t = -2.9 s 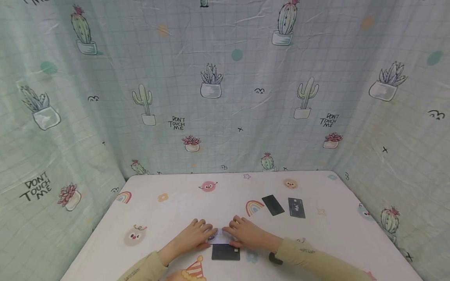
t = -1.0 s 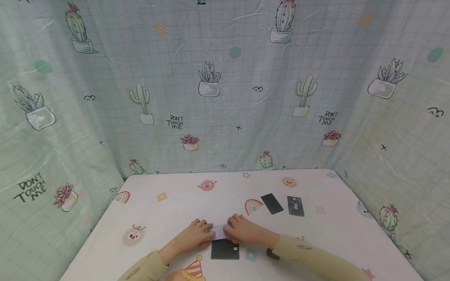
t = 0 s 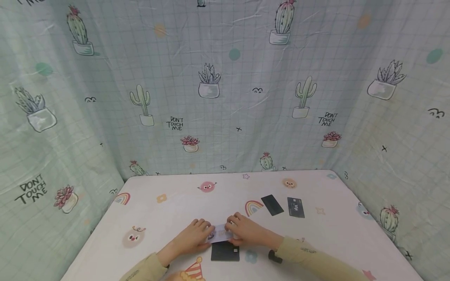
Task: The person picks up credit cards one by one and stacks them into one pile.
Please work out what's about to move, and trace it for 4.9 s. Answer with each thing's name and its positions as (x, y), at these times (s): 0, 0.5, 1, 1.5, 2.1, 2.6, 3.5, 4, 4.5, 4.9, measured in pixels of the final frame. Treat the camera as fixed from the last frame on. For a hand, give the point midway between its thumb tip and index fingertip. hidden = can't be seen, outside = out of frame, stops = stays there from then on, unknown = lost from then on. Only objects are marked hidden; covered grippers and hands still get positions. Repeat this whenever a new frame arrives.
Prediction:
light purple credit card: (221, 233) (222, 234) (224, 238) (225, 242) (226, 248) stops
left hand: (211, 238) (212, 237) (212, 241) (214, 246) (216, 250) (216, 252) stops
right hand: (226, 236) (227, 237) (230, 241) (231, 245) (233, 250) (233, 253) stops

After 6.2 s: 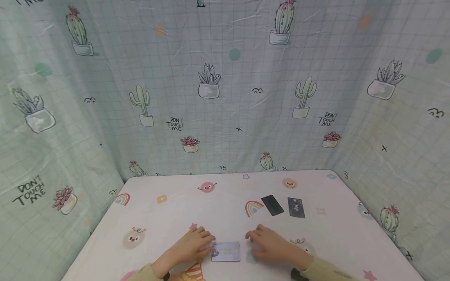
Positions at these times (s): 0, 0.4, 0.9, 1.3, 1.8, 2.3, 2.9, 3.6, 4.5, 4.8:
left hand: (212, 245) (214, 241) (220, 234) (224, 229) (230, 224) (234, 217) (240, 212) (251, 208) (253, 208) (256, 207)
right hand: (246, 246) (253, 238) (259, 231) (263, 225) (267, 221) (270, 216) (270, 213) (272, 211) (271, 209) (269, 211)

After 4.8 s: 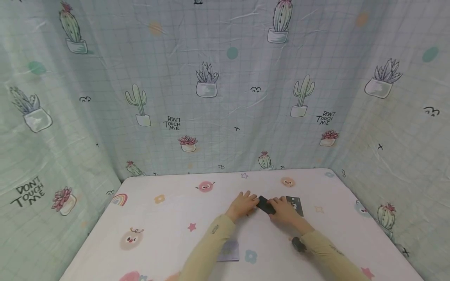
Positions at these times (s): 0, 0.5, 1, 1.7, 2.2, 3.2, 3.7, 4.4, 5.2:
plain black credit card: (266, 205) (264, 209) (263, 210) (263, 210) (262, 210) stops

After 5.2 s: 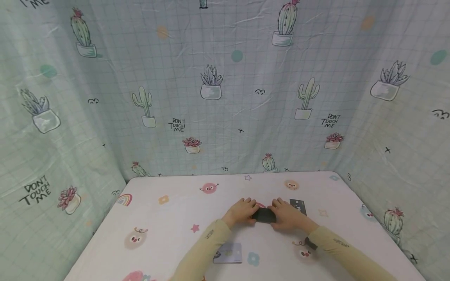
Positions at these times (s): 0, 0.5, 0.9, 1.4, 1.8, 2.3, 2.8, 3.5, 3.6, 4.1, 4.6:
plain black credit card: (264, 215) (262, 214) (262, 214) (260, 215) (258, 217) (256, 219) (256, 220) (252, 220) (252, 220) (250, 221) (247, 224)
left hand: (255, 216) (254, 215) (253, 215) (251, 216) (249, 219) (248, 220) (247, 221) (244, 221) (243, 221) (241, 223) (238, 226)
right hand: (268, 218) (266, 216) (266, 217) (264, 217) (261, 219) (261, 220) (260, 220) (257, 221) (257, 221) (255, 222) (252, 225)

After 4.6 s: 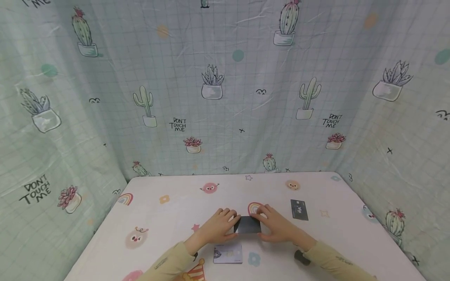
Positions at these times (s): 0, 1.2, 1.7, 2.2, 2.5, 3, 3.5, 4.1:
plain black credit card: (247, 225) (239, 233) (236, 235) (231, 238) (228, 240) (227, 246) (228, 249) (227, 251)
left hand: (238, 226) (230, 235) (225, 238) (221, 241) (219, 243) (218, 249) (219, 252) (217, 254)
right hand: (252, 226) (244, 233) (241, 235) (237, 238) (234, 241) (234, 246) (234, 249) (233, 251)

